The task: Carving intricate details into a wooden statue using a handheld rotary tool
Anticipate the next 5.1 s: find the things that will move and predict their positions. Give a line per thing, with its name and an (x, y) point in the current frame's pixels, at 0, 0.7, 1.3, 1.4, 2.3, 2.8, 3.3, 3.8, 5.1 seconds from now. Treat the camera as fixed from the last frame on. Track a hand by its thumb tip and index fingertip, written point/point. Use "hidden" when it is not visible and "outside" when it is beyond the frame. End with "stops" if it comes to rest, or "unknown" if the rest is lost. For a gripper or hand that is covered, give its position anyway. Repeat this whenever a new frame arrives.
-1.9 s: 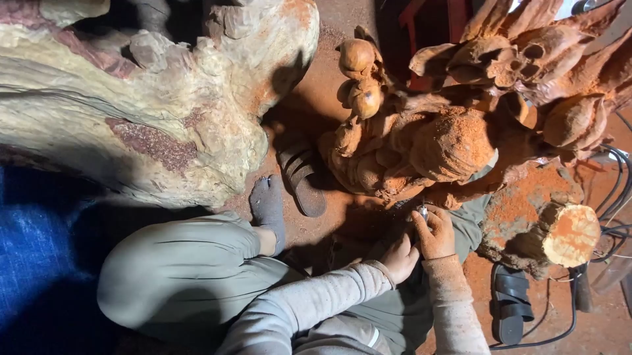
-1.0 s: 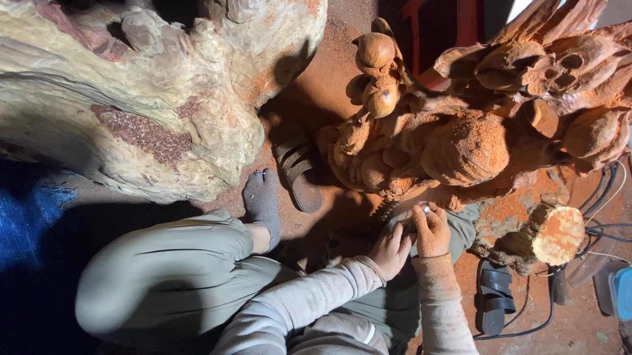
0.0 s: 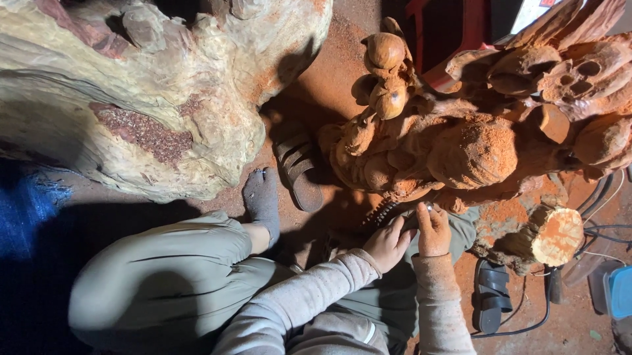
black handheld rotary carving tool: (410, 222) (406, 221) (397, 216) (397, 217) (417, 236) (411, 234) (409, 230) (406, 233) (416, 241)
left hand: (409, 234)/(407, 221) (404, 233)/(400, 221) (397, 227)/(391, 216) (397, 228)/(392, 217) (420, 251)/(413, 243) (416, 244)/(410, 241) (412, 242)/(406, 234) (410, 244)/(401, 235) (422, 258)/(412, 253)
right hand: (420, 208)/(417, 216) (416, 207)/(413, 216) (405, 204)/(405, 210) (407, 203)/(407, 212) (419, 219)/(420, 231) (413, 214)/(415, 227) (412, 211)/(413, 224) (410, 212)/(410, 227) (413, 220)/(414, 229)

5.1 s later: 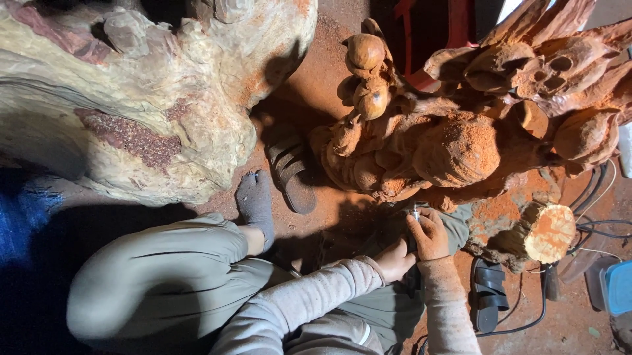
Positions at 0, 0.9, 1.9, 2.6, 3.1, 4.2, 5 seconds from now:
black handheld rotary carving tool: (412, 240) (407, 239) (400, 234) (404, 231) (406, 233) (398, 228) (390, 216)
left hand: (418, 257)/(408, 253) (413, 256)/(402, 254) (403, 251)/(393, 247) (403, 246)/(394, 238) (406, 249)/(398, 242) (397, 244)/(391, 229) (391, 223)/(386, 215)
right hand: (408, 220)/(409, 228) (405, 218)/(408, 231) (405, 212)/(405, 226) (415, 209)/(412, 218) (415, 211)/(411, 216) (408, 210)/(406, 221) (399, 204)/(399, 209)

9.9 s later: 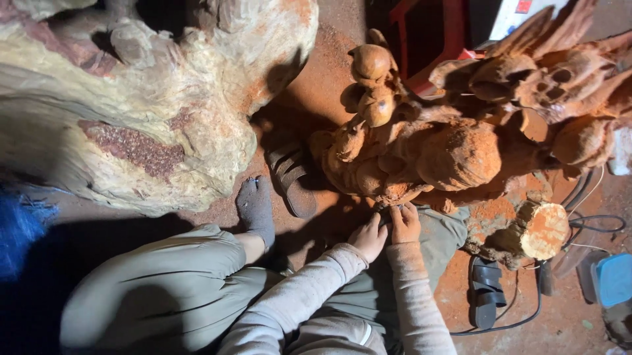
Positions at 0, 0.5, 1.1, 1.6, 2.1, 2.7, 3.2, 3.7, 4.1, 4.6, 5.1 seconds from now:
black handheld rotary carving tool: (385, 217) (370, 210) (361, 188) (370, 193) (373, 193) (364, 188) (373, 194) (376, 196) (375, 196) (378, 199) (369, 190)
left hand: (387, 227)/(380, 216) (375, 220)/(368, 207) (358, 195)/(356, 180) (366, 204)/(364, 187) (369, 204)/(365, 185) (366, 203)/(364, 183) (364, 205)/(366, 181) (368, 210)/(370, 189) (369, 210)/(370, 189) (371, 211)/(371, 187) (362, 200)/(363, 177)
right hand: (392, 206)/(392, 210) (380, 198)/(379, 198) (377, 177)/(371, 182) (388, 181)/(377, 187) (390, 180)/(382, 186) (378, 173)/(368, 178) (393, 181)/(385, 187) (392, 183)/(384, 188) (395, 182)/(384, 189) (399, 185)/(388, 192) (390, 178)/(379, 183)

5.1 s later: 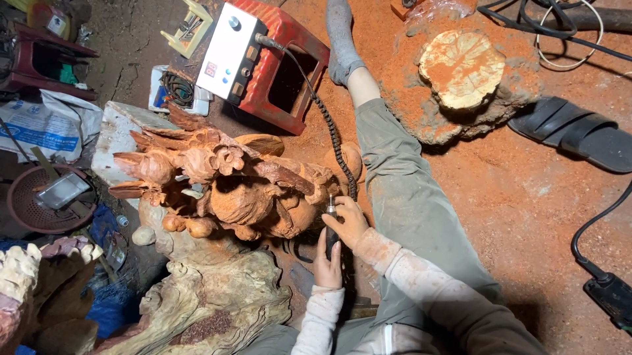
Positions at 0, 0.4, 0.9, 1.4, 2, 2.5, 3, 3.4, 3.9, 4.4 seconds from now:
left hand: (335, 243)/(324, 228) (332, 245)/(319, 229) (338, 238)/(326, 223) (336, 241)/(324, 223) (336, 243)/(324, 225) (339, 242)/(326, 225) (339, 242)/(325, 226) (347, 239)/(334, 221) stops

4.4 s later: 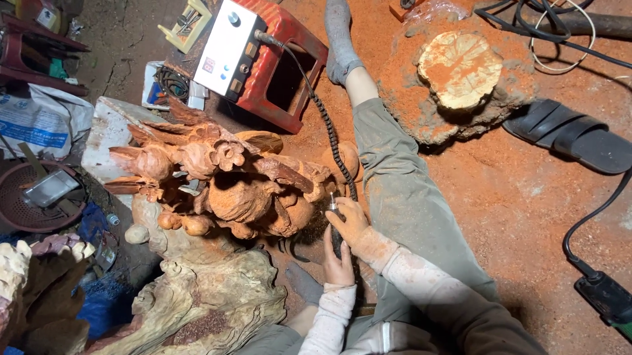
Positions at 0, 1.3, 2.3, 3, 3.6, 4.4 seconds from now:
black handheld rotary carving tool: (335, 232) (396, 210) (398, 207) (398, 211) (401, 206) (398, 211)
left hand: (345, 243)/(330, 227) (440, 202)/(439, 192) (430, 207)/(430, 193) (424, 205)/(426, 195) (428, 202)/(431, 192) (426, 207)/(434, 198)
right hand: (326, 214)/(336, 216) (350, 228)/(370, 225) (364, 221)/(382, 216) (366, 223)/(384, 218) (372, 220)/(387, 214) (362, 225)/(382, 219)

